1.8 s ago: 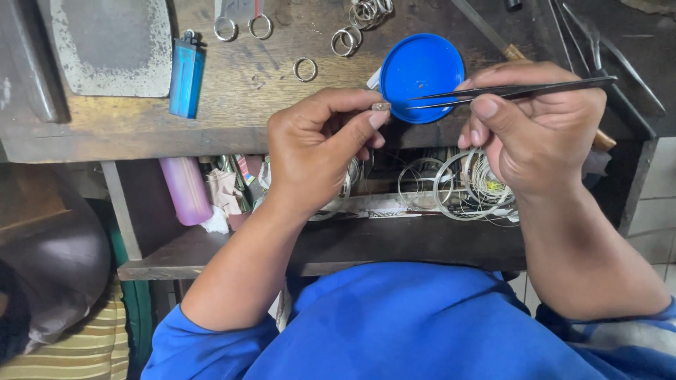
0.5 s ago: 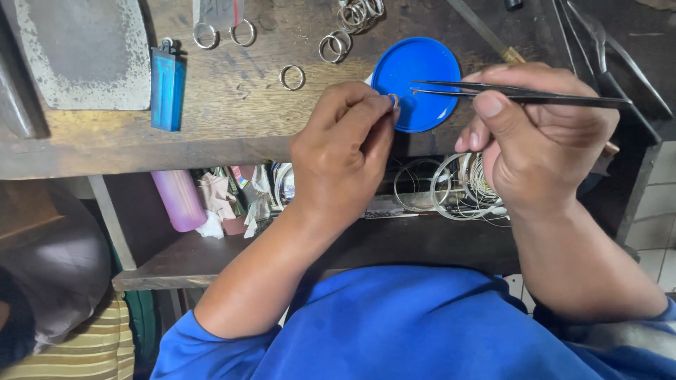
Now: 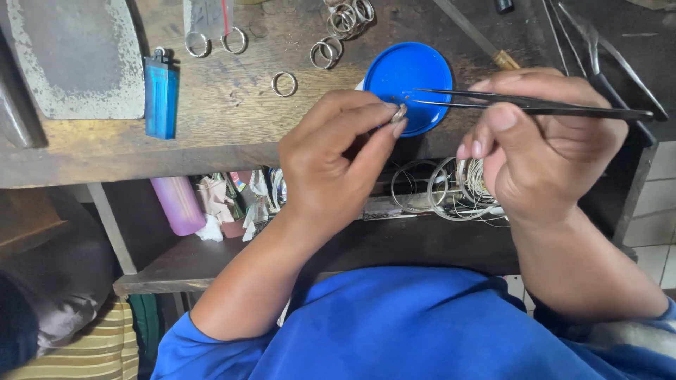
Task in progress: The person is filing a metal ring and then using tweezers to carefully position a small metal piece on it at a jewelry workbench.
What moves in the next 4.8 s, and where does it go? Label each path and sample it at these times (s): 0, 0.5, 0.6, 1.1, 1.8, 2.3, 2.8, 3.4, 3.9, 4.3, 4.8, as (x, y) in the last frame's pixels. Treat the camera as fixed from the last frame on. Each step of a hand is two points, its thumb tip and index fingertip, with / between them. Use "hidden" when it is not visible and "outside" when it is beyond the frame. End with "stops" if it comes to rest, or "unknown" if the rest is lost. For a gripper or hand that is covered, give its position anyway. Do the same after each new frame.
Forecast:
dark metal tweezers: (528, 104) (493, 147) (495, 152) (484, 180) (484, 172) (497, 146) stops
patterned open metal ring: (399, 113) (415, 140) (417, 142) (417, 155) (418, 158) (423, 152) (423, 152) (421, 150) (418, 144) (411, 140) (407, 139)
left hand: (397, 117)/(393, 111) (411, 157)/(408, 142) (417, 159)/(413, 145) (409, 160)/(411, 142) (414, 161)/(419, 145) (407, 160)/(419, 142) (416, 166)/(421, 136) (414, 163)/(422, 138) (403, 149)/(422, 136) (396, 146)/(421, 137) (393, 142)/(420, 139)
right hand: (501, 102)/(502, 89) (440, 148)/(436, 135) (433, 147)/(433, 141) (430, 152)/(431, 149) (429, 154)/(430, 151) (438, 139)/(438, 139) stops

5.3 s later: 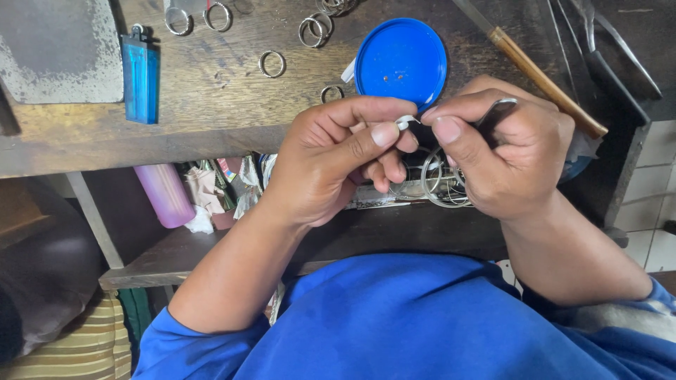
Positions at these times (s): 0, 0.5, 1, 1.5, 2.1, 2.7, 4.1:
dark metal tweezers: (489, 118) (483, 122) (486, 133) (482, 135) (466, 151) (464, 142) (468, 139)
patterned open metal ring: (407, 122) (407, 127) (407, 129) (408, 128) (398, 134) stops
left hand: (392, 132)/(411, 111) (400, 142)/(413, 108) (400, 141)/(408, 100) (395, 137)/(406, 102) (398, 139)/(399, 118) (394, 137)/(394, 124) (395, 142)/(398, 142)
right hand: (439, 116)/(428, 116) (433, 124)/(426, 121) (422, 124)/(424, 125) (417, 127)/(424, 126) (412, 136)/(415, 133) (410, 131)/(412, 127) (410, 128)/(414, 118)

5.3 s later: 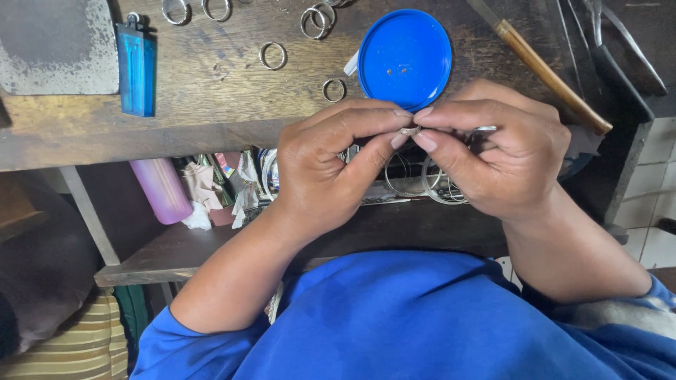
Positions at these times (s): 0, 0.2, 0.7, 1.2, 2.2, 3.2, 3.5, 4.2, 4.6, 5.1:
left hand: (404, 132)/(407, 121) (404, 130)/(406, 120) (404, 131)/(405, 118) (403, 131)/(404, 118) (400, 131)/(403, 115) (401, 136)/(414, 107) (402, 136)/(415, 107) (397, 134)/(409, 108) (395, 134)/(404, 115) (400, 137)/(405, 118)

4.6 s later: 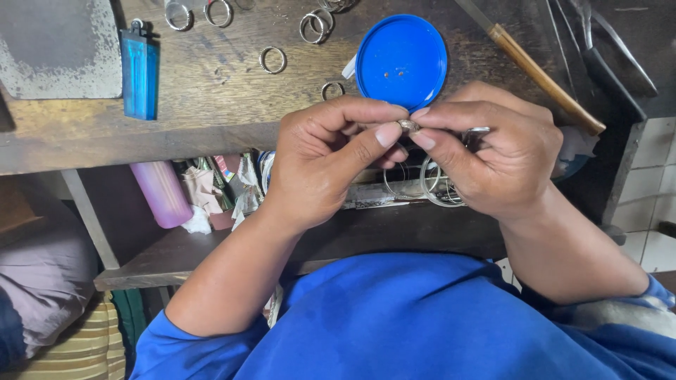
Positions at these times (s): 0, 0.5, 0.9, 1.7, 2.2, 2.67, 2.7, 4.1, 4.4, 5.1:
dark metal tweezers: (473, 134) (475, 132) (476, 135) (476, 124) (477, 124) (474, 129) (474, 130) (466, 128) stops
left hand: (392, 134)/(399, 116) (396, 138)/(400, 119) (397, 138)/(398, 115) (400, 143)/(398, 122) (404, 141)/(400, 130) (406, 144)/(399, 131) (405, 145)/(399, 131) (402, 141)/(401, 127) (402, 139)/(401, 126) (406, 144)/(397, 128)
right hand: (414, 125)/(421, 116) (419, 121)/(422, 111) (417, 125)/(423, 112) (425, 117)/(421, 106) (423, 117)/(421, 105) (421, 122)/(418, 109) (420, 124)/(418, 110) (417, 122)/(412, 107) stops

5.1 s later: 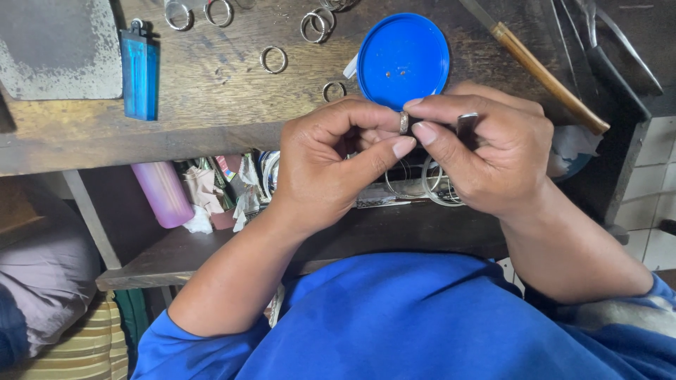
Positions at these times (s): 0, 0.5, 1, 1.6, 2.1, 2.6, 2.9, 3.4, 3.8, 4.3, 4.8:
dark metal tweezers: (465, 125) (467, 125) (493, 110) (493, 89) (488, 92) (507, 85) (497, 80) (496, 81) (494, 80) (509, 67) (501, 80)
patterned open metal ring: (404, 122) (406, 122) (386, 113) (399, 102) (399, 102) (354, 129) (81, 93) (4, 73) stops
round blue plastic lid: (404, 62) (404, 62) (404, 62) (404, 62) (401, 67) (353, 88) (42, 65) outside outside stops
left hand: (408, 144)/(399, 128) (399, 131)/(399, 115) (387, 126)/(382, 114) (403, 93)/(380, 58) (428, 109)/(375, 31) (374, 127)/(310, 59) (96, 82)/outside (35, 64)/(7, 97) (229, 104)/(175, 57) (251, 83)/(260, 70) (349, 130)/(329, 109)
right hand: (416, 122)/(410, 108) (417, 123)/(419, 121) (437, 108)/(436, 103) (438, 93)/(433, 89) (436, 96)/(433, 93) (449, 91)/(447, 90) (441, 91)/(438, 88) (444, 89)/(436, 88) (440, 88)/(434, 88) (451, 85)/(443, 83) (445, 97)/(436, 94)

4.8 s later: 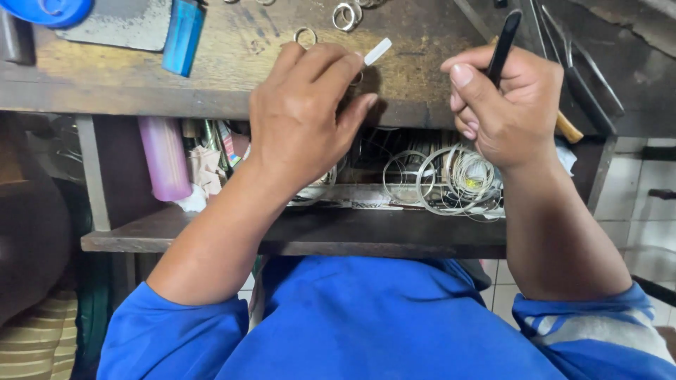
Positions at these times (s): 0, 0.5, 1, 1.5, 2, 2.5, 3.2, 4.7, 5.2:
dark metal tweezers: (501, 55) (499, 63) (499, 69) (487, 67) (486, 72) stops
silver band ring: (356, 78) (356, 78) (356, 78) (359, 63) (354, 64) (350, 54) (358, 49) (362, 47) (357, 30)
left hand: (367, 89)/(354, 62) outside (264, 15)/(270, 6) (339, 57)/(345, 49) (337, 50)/(347, 53) (342, 65)/(349, 45) (335, 45)/(325, 31) (356, 56)/(354, 42) (344, 39)/(356, 37)
right hand: (454, 66)/(444, 69) (454, 72)/(448, 71) (448, 83)/(451, 76) (439, 78)/(439, 73) stops

